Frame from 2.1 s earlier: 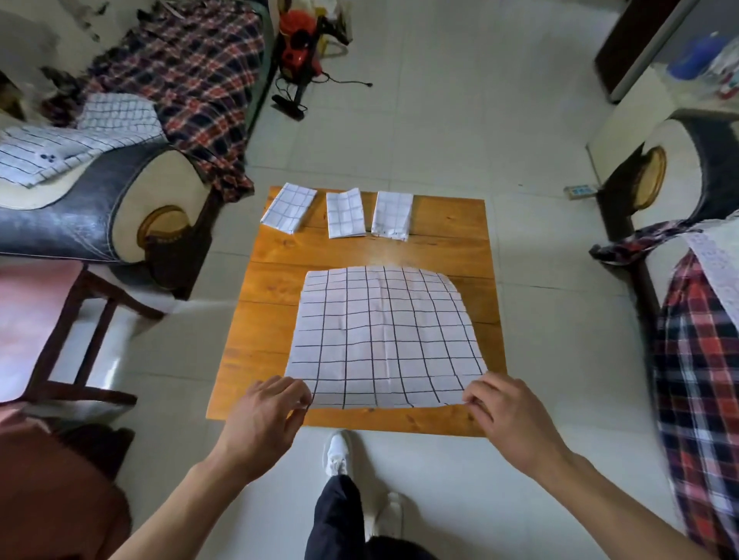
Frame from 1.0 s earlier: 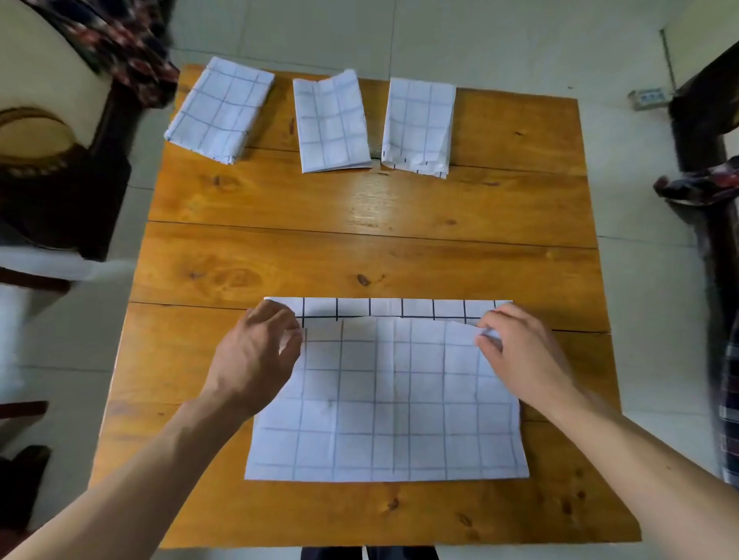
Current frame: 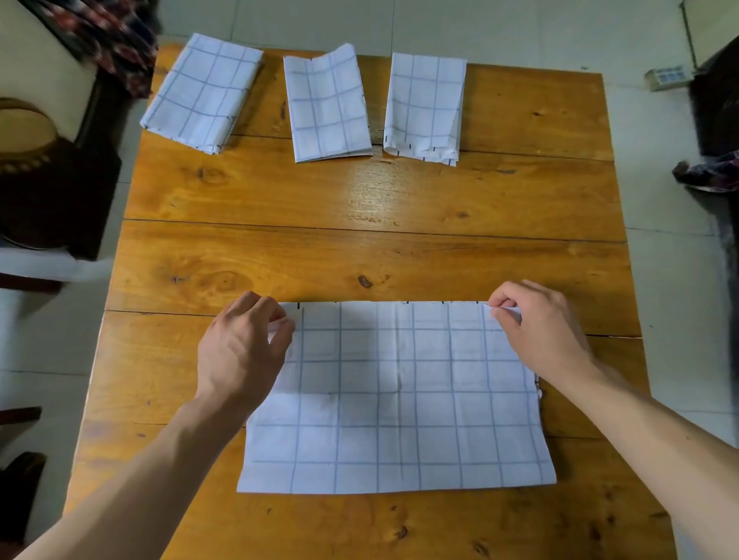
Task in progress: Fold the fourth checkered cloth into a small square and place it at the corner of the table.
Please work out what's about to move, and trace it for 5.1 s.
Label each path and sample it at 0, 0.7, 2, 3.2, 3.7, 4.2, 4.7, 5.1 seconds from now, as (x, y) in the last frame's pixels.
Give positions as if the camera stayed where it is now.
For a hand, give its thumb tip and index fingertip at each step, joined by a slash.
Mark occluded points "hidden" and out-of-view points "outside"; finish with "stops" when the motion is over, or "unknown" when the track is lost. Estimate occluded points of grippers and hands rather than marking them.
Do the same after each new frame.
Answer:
left hand: (281, 324)/(275, 327) (311, 360)/(303, 344) (352, 477)/(353, 423) (346, 480)/(352, 423) (337, 481)/(334, 419) (314, 413)/(296, 351) (307, 479)/(306, 416) (299, 479)/(296, 416)
right hand: (495, 309)/(494, 310) (452, 364)/(450, 344) (381, 481)/(388, 413) (541, 476)/(523, 423) (505, 460)/(507, 408) (452, 425)/(487, 356) (447, 425)/(487, 356) (364, 474)/(379, 401)

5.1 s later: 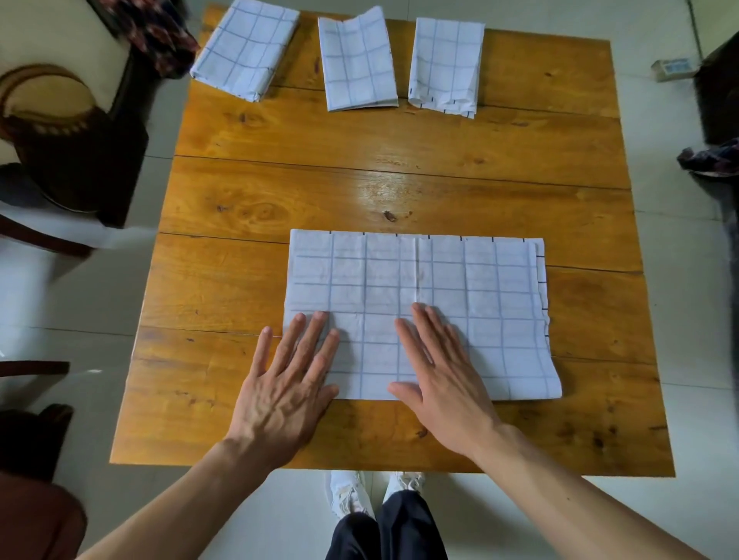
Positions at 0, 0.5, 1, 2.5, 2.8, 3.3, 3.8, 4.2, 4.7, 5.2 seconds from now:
white checkered cloth: (418, 316) (420, 317) (421, 322) hidden outside (408, 305) (406, 314) (398, 323) (398, 326) (397, 330)
left hand: (331, 384)/(328, 332) (284, 410)/(304, 368) (309, 389)/(310, 381) unknown
right hand: (390, 378)/(404, 315) (389, 393)/(405, 325) (380, 415)/(398, 334) unknown

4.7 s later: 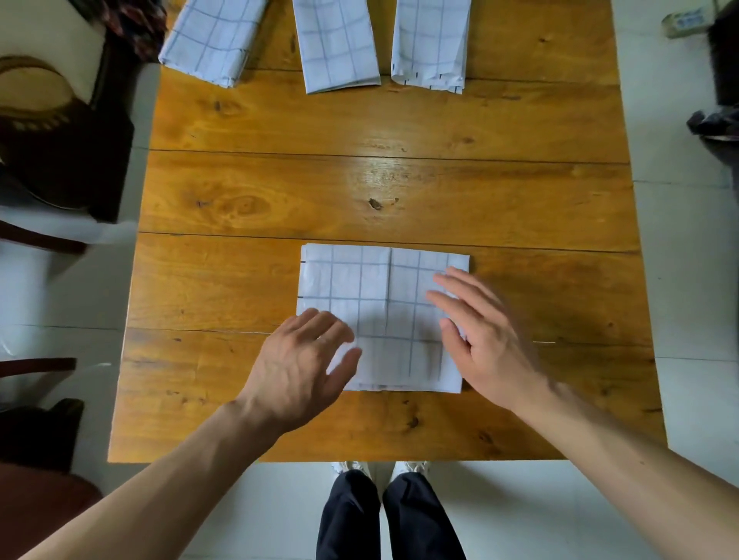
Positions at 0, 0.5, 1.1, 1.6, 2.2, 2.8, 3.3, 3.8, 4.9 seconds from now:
white checkered cloth: (383, 319) (384, 322) (385, 322) (385, 322) (386, 325) (383, 325) (383, 324) (395, 281) (400, 349)
left hand: (357, 349)/(345, 343) (384, 310)/(373, 252) (382, 309)/(366, 255) (348, 304)/(327, 252) (363, 353)/(341, 295) (345, 290)/(331, 231) (328, 279)/(321, 276) (376, 252)/(370, 241) (355, 409)/(363, 409)
right hand: (446, 315)/(430, 292) (389, 315)/(396, 261) (398, 309)/(409, 259) (422, 311)/(439, 261) (428, 358)/(439, 304) (415, 322)/(410, 286) (406, 311)/(406, 273) (420, 246)/(421, 248) (464, 405)/(449, 370)

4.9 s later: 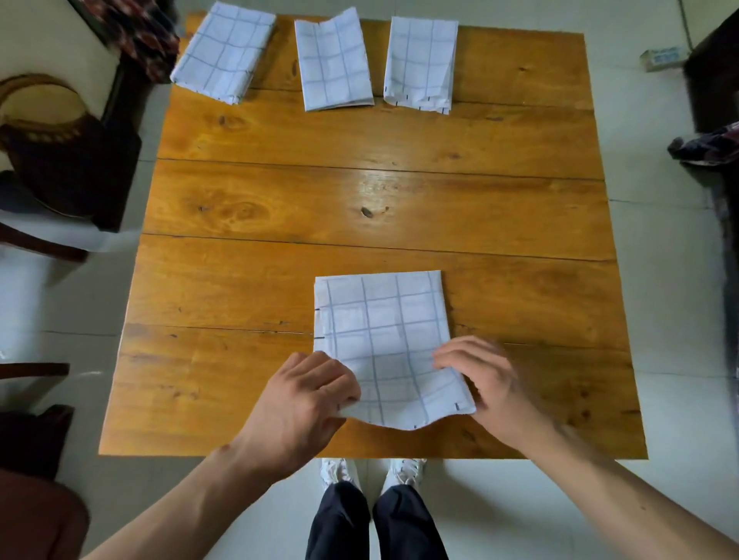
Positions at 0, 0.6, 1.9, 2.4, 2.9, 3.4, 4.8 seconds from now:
white checkered cloth: (387, 349) (380, 329) (374, 320) stops
left hand: (342, 405)/(349, 404) (346, 407)/(335, 365) (329, 349)/(321, 316) (364, 332)/(353, 328) (382, 329)/(379, 289) (381, 349)/(354, 288) (322, 374)/(352, 324)
right hand: (449, 406)/(434, 371) (437, 363)/(434, 356) (436, 338)/(443, 311) (416, 337)/(384, 304) (383, 349)/(392, 296) (409, 339)/(424, 281) (401, 374)/(407, 311)

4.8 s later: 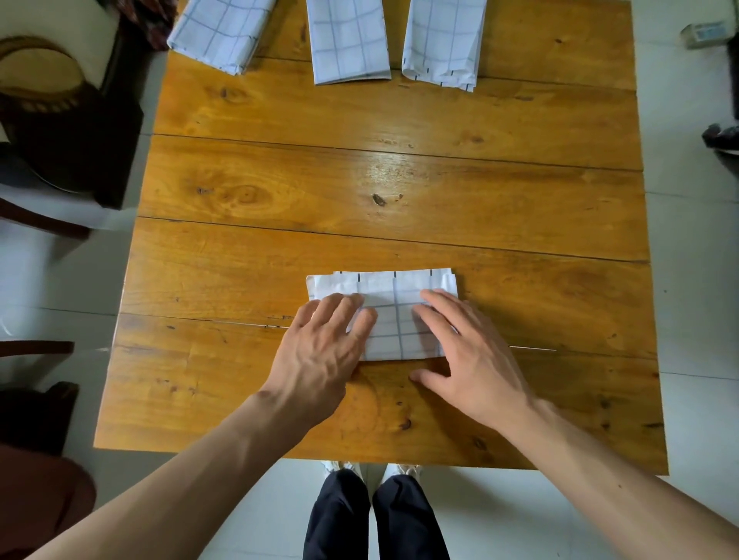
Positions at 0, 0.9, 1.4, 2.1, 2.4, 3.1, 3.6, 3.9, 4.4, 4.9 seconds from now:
white checkered cloth: (385, 315) (415, 291) hidden hidden hidden hidden hidden hidden hidden outside
left hand: (327, 372)/(360, 321) (327, 305)/(330, 292) unknown
right hand: (410, 375)/(419, 308) (469, 291)/(480, 286) unknown

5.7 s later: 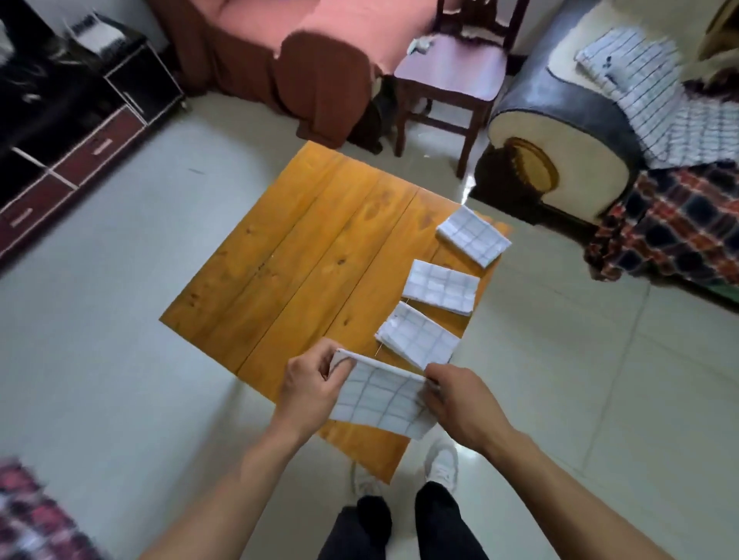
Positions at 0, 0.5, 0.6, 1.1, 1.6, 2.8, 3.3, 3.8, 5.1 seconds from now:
white checkered cloth: (418, 337) (418, 337) (418, 337) (418, 337) (418, 337) (416, 341) (402, 340) stops
left hand: (351, 358)/(346, 366) (348, 360)/(347, 361) (351, 358)/(350, 357) (353, 391)/(341, 374) (386, 405)/(360, 386) (423, 396)/(388, 375) (417, 390)/(384, 370) (415, 390)/(381, 371) (437, 344)/(411, 330)
right hand: (420, 389)/(425, 393) (391, 391)/(397, 392) (389, 395)/(393, 382) (392, 409)/(386, 383) (405, 407)/(379, 384) (438, 368)/(408, 345) (425, 363)/(395, 343) (428, 367)/(395, 343) (456, 312)/(424, 294)

